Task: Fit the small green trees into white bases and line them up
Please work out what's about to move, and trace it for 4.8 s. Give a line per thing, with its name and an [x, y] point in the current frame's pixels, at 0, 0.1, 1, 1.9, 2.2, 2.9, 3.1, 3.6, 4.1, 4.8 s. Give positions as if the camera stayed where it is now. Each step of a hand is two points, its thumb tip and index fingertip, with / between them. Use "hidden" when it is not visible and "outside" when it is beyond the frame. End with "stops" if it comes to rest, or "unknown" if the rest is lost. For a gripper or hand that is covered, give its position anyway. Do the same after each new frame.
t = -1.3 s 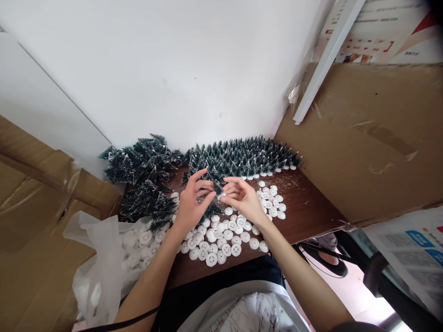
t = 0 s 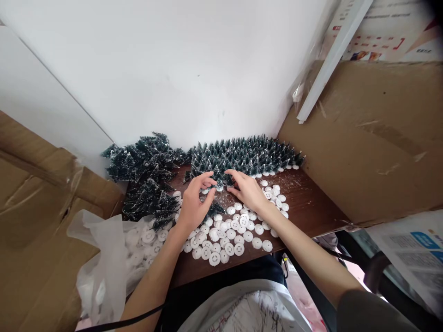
small green tree: [215, 208] [215, 208] [217, 207] [215, 208] [214, 207] [217, 199] [218, 200] [217, 198] [220, 196] [221, 192]
round white base: hidden hidden hidden [236, 218] [236, 217] [233, 200] [231, 200] [233, 199] [229, 208] [229, 200]
left hand: [213, 188]/[214, 174] [212, 188]/[215, 175] [207, 201]/[221, 201] [220, 209]/[225, 206] [221, 207]/[226, 205] [224, 199]/[227, 192] [227, 200]/[230, 197] [224, 198]/[229, 191] [222, 193]/[221, 189] [219, 191]/[219, 186]
right hand: [231, 188]/[224, 173] [231, 188]/[224, 174] [231, 186]/[222, 177] [246, 227]/[236, 224] [243, 221]/[237, 220] [230, 204]/[237, 195] [228, 205]/[237, 196] [231, 202]/[237, 196] [227, 212]/[223, 207] [231, 199]/[232, 194]

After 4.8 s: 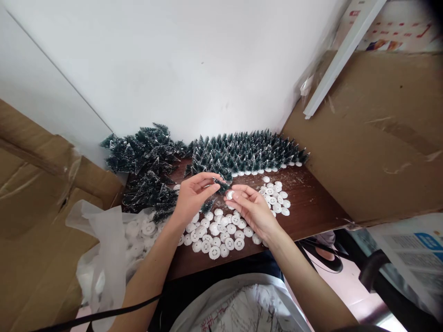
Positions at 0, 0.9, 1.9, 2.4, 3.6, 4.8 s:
small green tree: [223, 186] [224, 188] [227, 194] [234, 190] [242, 176] [238, 178]
round white base: [230, 195] [228, 196] [227, 205] [232, 200] [243, 184] hidden
small green tree: [207, 206] [207, 206] hidden hidden [216, 199] [216, 199]
left hand: [221, 186]/[221, 180] [223, 188]/[223, 180] [228, 197]/[228, 180] [227, 191]/[229, 181] [230, 197]/[234, 197] [230, 198]/[235, 198]
right hand: [232, 194]/[233, 189] [230, 194]/[232, 190] [224, 211]/[222, 184] [232, 205]/[234, 180] [242, 182]/[237, 169] [240, 183]/[235, 175]

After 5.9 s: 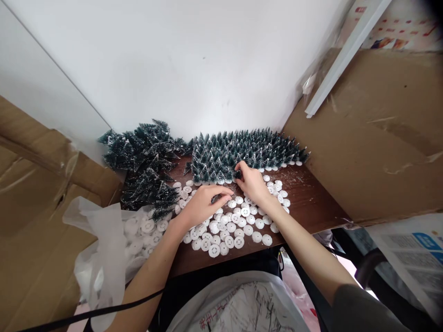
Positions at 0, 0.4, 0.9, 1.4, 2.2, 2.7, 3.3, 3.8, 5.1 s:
small green tree: [216, 198] [216, 198] [217, 197] [218, 196] [219, 196] [219, 195] [220, 195] [221, 193] [222, 191]
round white base: hidden hidden hidden hidden hidden hidden hidden [246, 192] [233, 194]
left hand: [230, 196]/[235, 196] [230, 196]/[236, 196] [230, 196]/[235, 196] [224, 195]/[229, 193] [225, 195]/[230, 194] [223, 195]/[230, 192] [223, 196]/[230, 193] [220, 197]/[228, 189] [224, 191]/[232, 189]
right hand: [240, 179]/[234, 170] [241, 180]/[234, 172] [238, 180]/[235, 167] [250, 182]/[247, 180] [245, 180]/[242, 181] [243, 179]/[242, 176] [241, 181]/[239, 180] [245, 188]/[246, 185] [234, 197]/[231, 184]

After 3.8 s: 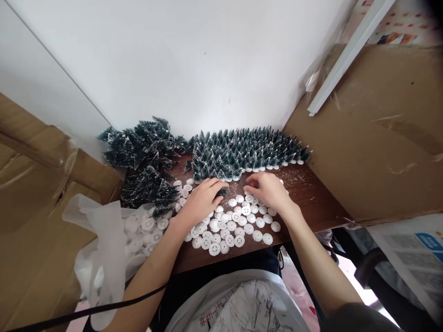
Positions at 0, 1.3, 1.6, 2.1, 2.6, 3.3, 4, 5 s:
small green tree: [221, 192] [223, 189] [223, 189] [224, 189] [224, 188] [228, 188] [231, 186] [249, 169]
round white base: [247, 191] [233, 192] [233, 192] [232, 192] [230, 194] [229, 196] [231, 193] [248, 176]
left hand: [221, 195]/[228, 187] [225, 189]/[233, 188] [224, 190]/[232, 189] [225, 190]/[234, 186] [223, 190]/[232, 185] [226, 192]/[225, 161] [226, 190]/[229, 163] [222, 181]/[226, 181]
right hand: [246, 187]/[247, 184] [235, 196]/[232, 183] [234, 196]/[233, 183] [233, 196]/[231, 184] [230, 197]/[230, 183] [227, 200]/[220, 179] [229, 198]/[225, 178] [250, 177]/[248, 162]

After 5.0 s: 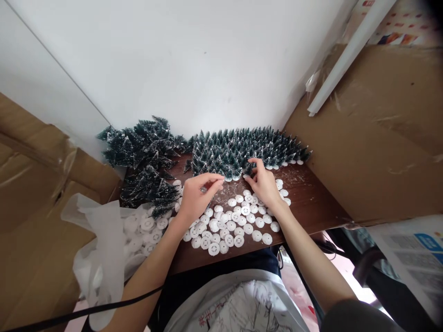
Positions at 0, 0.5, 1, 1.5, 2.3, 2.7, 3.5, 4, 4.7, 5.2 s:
small green tree: hidden hidden hidden hidden [209, 200] [210, 194] [220, 191] [224, 188] [224, 182] [223, 178]
round white base: hidden hidden hidden [246, 193] [246, 193] [246, 193] [245, 194] [231, 189] [237, 184] [234, 186]
left hand: [222, 181]/[225, 181] [221, 180]/[219, 201] [221, 180]/[219, 200] [221, 183]/[208, 200] [215, 201]/[208, 202] [221, 193]/[220, 196] [221, 184]/[225, 185] [223, 186]/[226, 186] [219, 179]/[219, 178] [214, 175]/[215, 173]
right hand: [249, 177]/[248, 162] [248, 178]/[245, 163] [247, 178]/[243, 163] [255, 182]/[254, 165] [254, 199]/[247, 197] [252, 200]/[247, 196] [245, 198]/[241, 193] [231, 193]/[227, 186] [238, 187]/[237, 179] [233, 190]/[233, 180]

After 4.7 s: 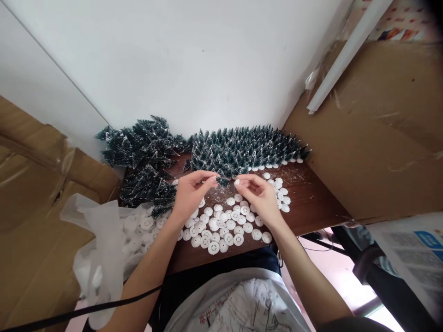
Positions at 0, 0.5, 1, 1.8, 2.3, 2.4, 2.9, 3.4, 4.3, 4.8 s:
round white base: [237, 183] [234, 184] [238, 187] [233, 186] [228, 189] [227, 190] [237, 191] [238, 197] stops
right hand: [237, 186]/[236, 178] [232, 189]/[233, 179] [241, 192]/[237, 186] [234, 190]/[237, 182] [228, 196]/[232, 184] [228, 197]/[231, 184] [240, 195]/[240, 191] [233, 203]/[228, 199] [231, 200]/[232, 197] [232, 198]/[233, 193]

